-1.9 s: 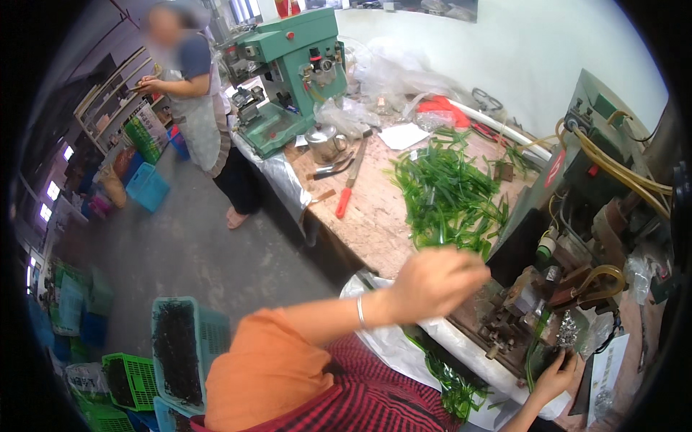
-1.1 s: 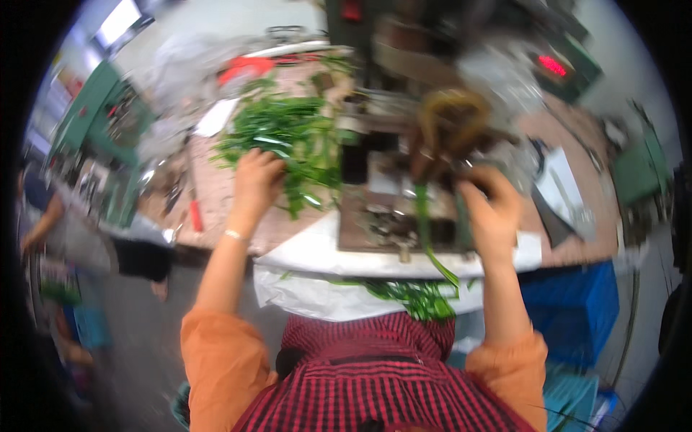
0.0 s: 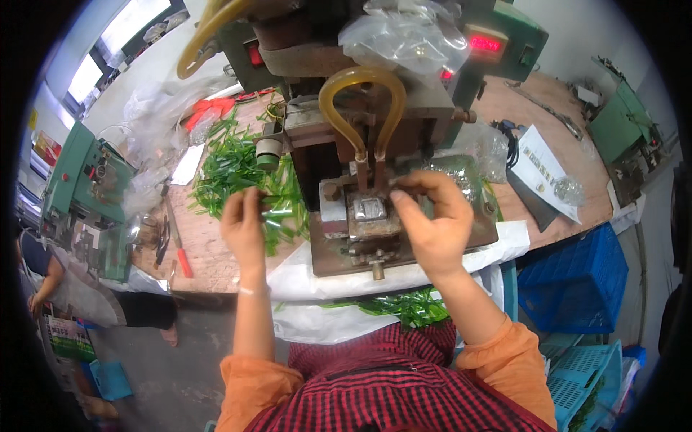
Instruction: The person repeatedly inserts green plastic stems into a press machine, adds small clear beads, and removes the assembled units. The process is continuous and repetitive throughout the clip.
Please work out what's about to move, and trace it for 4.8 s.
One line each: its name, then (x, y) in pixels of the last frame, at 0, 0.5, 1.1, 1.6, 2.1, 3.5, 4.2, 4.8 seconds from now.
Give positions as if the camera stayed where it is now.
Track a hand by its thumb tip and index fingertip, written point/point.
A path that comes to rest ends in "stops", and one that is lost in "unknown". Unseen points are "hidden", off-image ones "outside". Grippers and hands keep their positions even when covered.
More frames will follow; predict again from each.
green plastic leaf strip: (265, 214) (250, 165) (324, 239) (380, 261) (412, 252) hidden hidden hidden
green plastic leaf strip: hidden hidden hidden hidden hidden (252, 164) (385, 264) (382, 260)
left hand: (257, 194)/(258, 196) (273, 163)/(268, 153) (342, 233)/(337, 225) (390, 254)/(386, 247) (244, 241)/(242, 232) (266, 173)/(268, 170) (396, 261)/(392, 255) (261, 293)/(254, 285)
right hand: (399, 197)/(406, 182) (371, 195)/(391, 160) (393, 221)/(403, 170) (471, 225)/(475, 213) (470, 213)/(471, 204) (379, 195)/(390, 168) (478, 205)/(479, 194) (465, 212)/(468, 199)

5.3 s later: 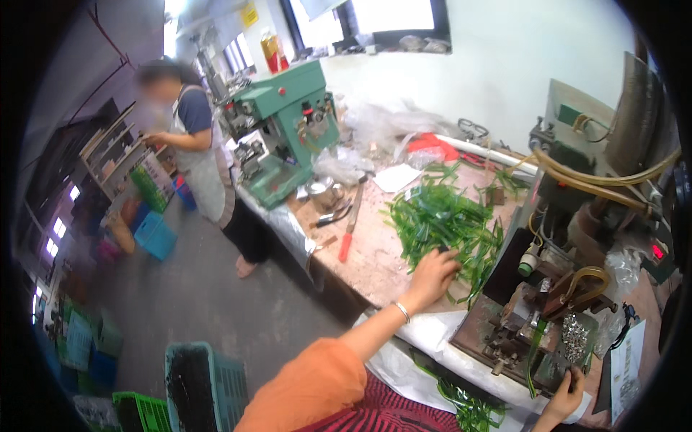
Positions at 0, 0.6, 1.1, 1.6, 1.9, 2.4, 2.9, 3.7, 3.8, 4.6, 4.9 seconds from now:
green plastic leaf strip: hidden (447, 293) (512, 329) (516, 355) (519, 354) (519, 354) (519, 354) hidden hidden hidden hidden
green plastic leaf strip: hidden hidden hidden hidden hidden hidden hidden (486, 309) (503, 330) (529, 353) (529, 353)
left hand: (449, 273)/(455, 266) (443, 273)/(446, 280) (518, 329)/(524, 320) (523, 352)/(530, 348) (496, 384)/(514, 362) (449, 237)/(438, 235) (360, 233)/(352, 229) (487, 301)/(492, 290) (496, 325)/(504, 314) (491, 374)/(503, 368) (445, 276)/(442, 268)
right hand: (569, 371)/(572, 366) (548, 316)/(555, 310) (550, 322)/(562, 296) (567, 365)/(572, 359) (557, 364)/(562, 363) (573, 346)/(577, 340) (567, 382)/(572, 375) (544, 323)/(565, 301) (543, 329)/(567, 305) (557, 370)/(561, 370) (572, 357)/(575, 350)

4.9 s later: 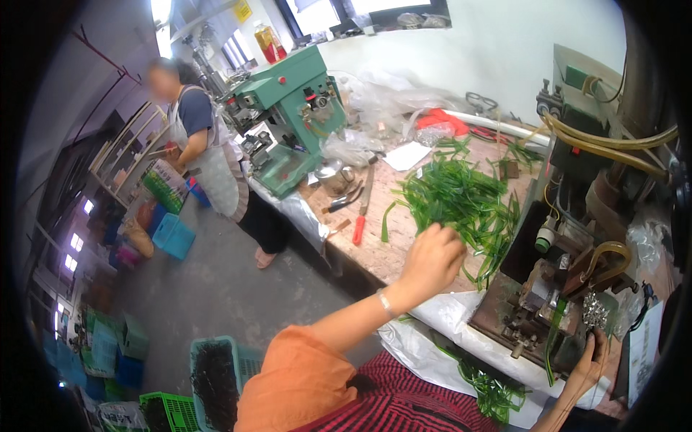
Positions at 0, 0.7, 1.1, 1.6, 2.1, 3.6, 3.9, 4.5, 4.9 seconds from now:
green plastic leaf strip: hidden hidden (501, 259) (548, 344) (541, 344) (549, 339) (549, 339) hidden hidden
green plastic leaf strip: hidden hidden hidden hidden hidden (468, 259) (485, 254) (549, 340) (549, 344)
left hand: (465, 257)/(461, 249) (469, 251)/(464, 246) (493, 247)/(494, 245) (547, 344)/(551, 341) (545, 341)/(550, 339) (476, 254)/(472, 255) (510, 268)/(506, 265) (549, 339)/(556, 332) (551, 341)/(556, 338)
right hand: (593, 341)/(597, 334) (593, 359)/(598, 350) (571, 298)/(586, 285) (587, 333)/(595, 318) (577, 351)/(581, 349) (574, 297)/(587, 285) (573, 301)/(590, 285) (584, 321)/(603, 297) (597, 338)/(612, 321)

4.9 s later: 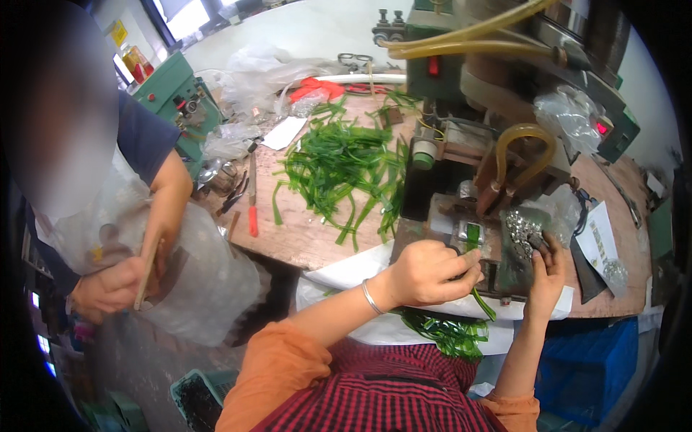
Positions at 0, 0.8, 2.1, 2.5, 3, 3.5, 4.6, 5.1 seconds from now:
green plastic leaf strip: (474, 275) (464, 279) (459, 277) hidden hidden hidden hidden hidden
green plastic leaf strip: hidden hidden (349, 200) (440, 263) (467, 278) (469, 275) (469, 275) hidden
green plastic leaf strip: hidden hidden hidden hidden hidden hidden (346, 201) (467, 270)
left hand: (473, 273)/(475, 269) (461, 284)/(468, 273) (352, 195)/(352, 197) (437, 268)/(438, 259) (463, 278)/(469, 274) (287, 224)/(282, 219) (344, 196)/(346, 196) (455, 270)/(461, 265)
right hand: (535, 254)/(547, 233) (522, 270)/(526, 269) (482, 226)/(494, 209) (479, 229)/(495, 203) (529, 259)/(532, 251) (532, 250)/(536, 247) (483, 225)/(495, 208) (492, 234)/(504, 199)

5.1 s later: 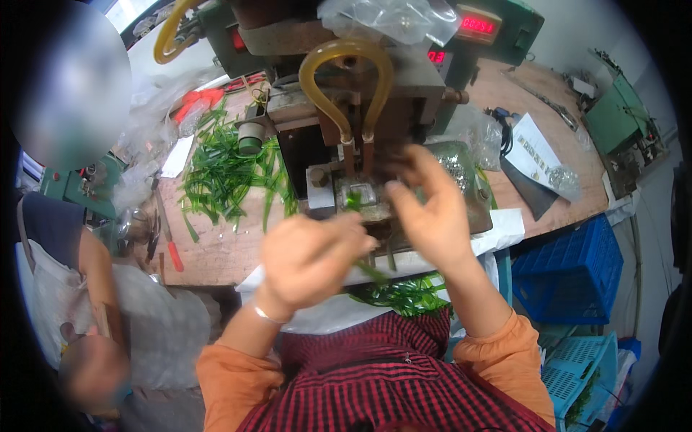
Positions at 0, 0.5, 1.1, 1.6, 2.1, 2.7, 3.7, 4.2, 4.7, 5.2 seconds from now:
green plastic leaf strip: (358, 243) (371, 246) (373, 243) (373, 243) (373, 243) hidden hidden hidden hidden hidden
green plastic leaf strip: hidden hidden hidden hidden (259, 193) (375, 244) (371, 249) (371, 249) (371, 249) hidden
left hand: (357, 242)/(359, 235) (378, 245)/(375, 236) (176, 211)/(175, 201) (221, 207)/(228, 199) (260, 198)/(257, 189) (386, 247)/(381, 242) (223, 226)/(224, 226) (235, 214)/(232, 210) (250, 234)/(243, 232) (242, 233)/(247, 222)
right hand: (394, 187)/(398, 144) (442, 199)/(446, 193) (458, 189)/(456, 180) (467, 212)/(466, 201) (378, 179)/(389, 154) (447, 206)/(438, 188) (440, 158)/(441, 152) (449, 181)/(453, 168) (381, 181)/(398, 152) (440, 192)/(436, 167)

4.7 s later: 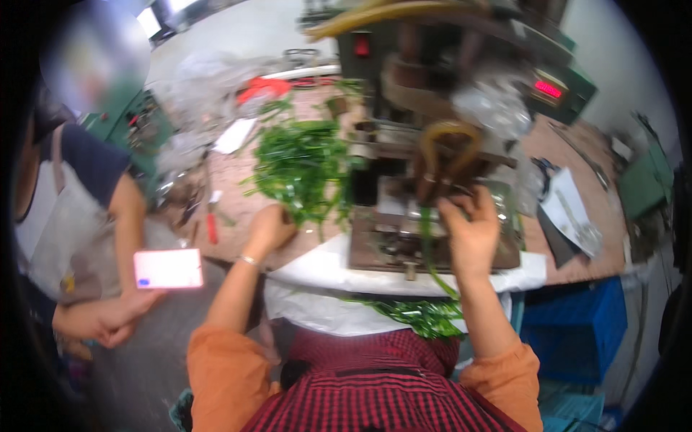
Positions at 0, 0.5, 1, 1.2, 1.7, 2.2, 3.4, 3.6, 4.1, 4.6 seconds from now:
green plastic leaf strip: hidden hidden hidden hidden hidden hidden (424, 248) (436, 254) (431, 260) (431, 260)
left hand: (293, 227)/(285, 223) (299, 221)/(306, 212) (430, 264)/(437, 252) (436, 262)/(441, 247) (369, 297)/(371, 280) (281, 189)/(284, 184) (420, 268)/(420, 261) (435, 256)/(436, 251) (340, 279)/(300, 219) (302, 206)/(303, 200)
right hand: (440, 204)/(458, 182) (485, 225)/(486, 203) (493, 232)/(495, 220) (508, 223)/(509, 214) (490, 238)/(493, 236) (498, 238)/(501, 230) (441, 218)/(457, 180) (519, 205)/(536, 187) (498, 232)/(504, 224) (485, 211)/(485, 203)

